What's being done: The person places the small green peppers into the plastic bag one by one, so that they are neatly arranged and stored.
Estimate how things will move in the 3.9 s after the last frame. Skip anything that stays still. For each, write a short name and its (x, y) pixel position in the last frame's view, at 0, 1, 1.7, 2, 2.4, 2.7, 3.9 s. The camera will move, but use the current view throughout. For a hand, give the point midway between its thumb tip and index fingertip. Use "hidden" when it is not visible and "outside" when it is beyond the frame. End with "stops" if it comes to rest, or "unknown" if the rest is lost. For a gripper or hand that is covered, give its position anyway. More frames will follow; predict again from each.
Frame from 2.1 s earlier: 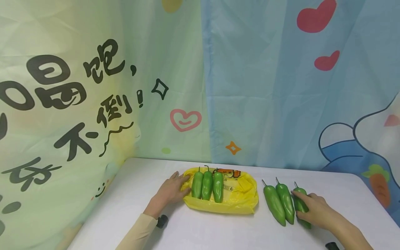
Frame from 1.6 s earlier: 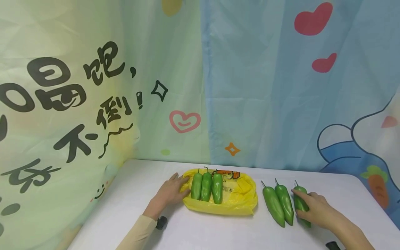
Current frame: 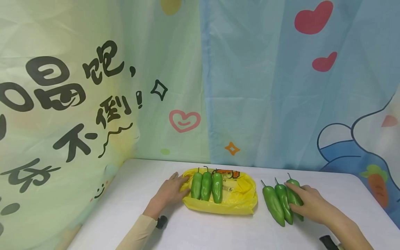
small green pepper: (295, 199) (285, 196) (278, 196) (273, 196) (267, 195) (263, 194) (245, 185)
right hand: (289, 192) (279, 190) (272, 190) (267, 190) (261, 190) (257, 189) (241, 180)

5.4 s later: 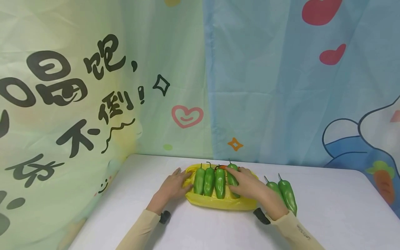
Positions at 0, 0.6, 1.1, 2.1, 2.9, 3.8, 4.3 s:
right hand: (232, 176) (229, 178) (230, 178) (230, 179) (229, 178) (233, 179) (238, 181)

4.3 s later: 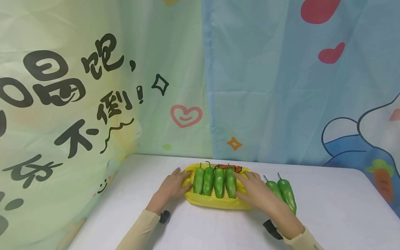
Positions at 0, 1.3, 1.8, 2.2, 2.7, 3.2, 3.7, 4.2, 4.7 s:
right hand: (238, 180) (260, 189) (271, 191) (280, 191) (285, 192) stops

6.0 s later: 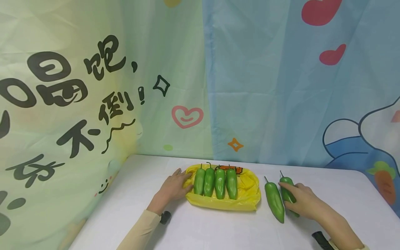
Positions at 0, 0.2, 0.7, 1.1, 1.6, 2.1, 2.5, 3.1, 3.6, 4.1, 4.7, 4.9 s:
small green pepper: (289, 196) (288, 195) (286, 195) (281, 193) (275, 194) (269, 193) (259, 191) (247, 191) (243, 190) (238, 188) (232, 187) (231, 186)
right hand: (284, 192) (283, 191) (280, 190) (276, 190) (271, 190) (264, 190) (254, 190) (244, 189) (240, 187) (236, 185) (230, 183) (229, 181)

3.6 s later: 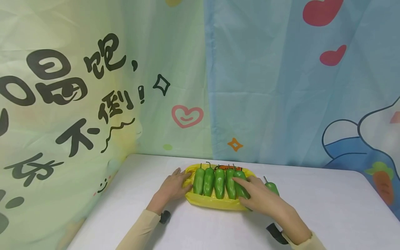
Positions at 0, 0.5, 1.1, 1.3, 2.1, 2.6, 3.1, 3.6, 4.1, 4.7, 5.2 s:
small green pepper: (242, 190) (238, 188) (232, 186) (231, 186) (223, 181) (220, 180) (218, 179) stops
right hand: (240, 187) (236, 185) (230, 183) (229, 181) (222, 177) (218, 175) (216, 175) (215, 174) stops

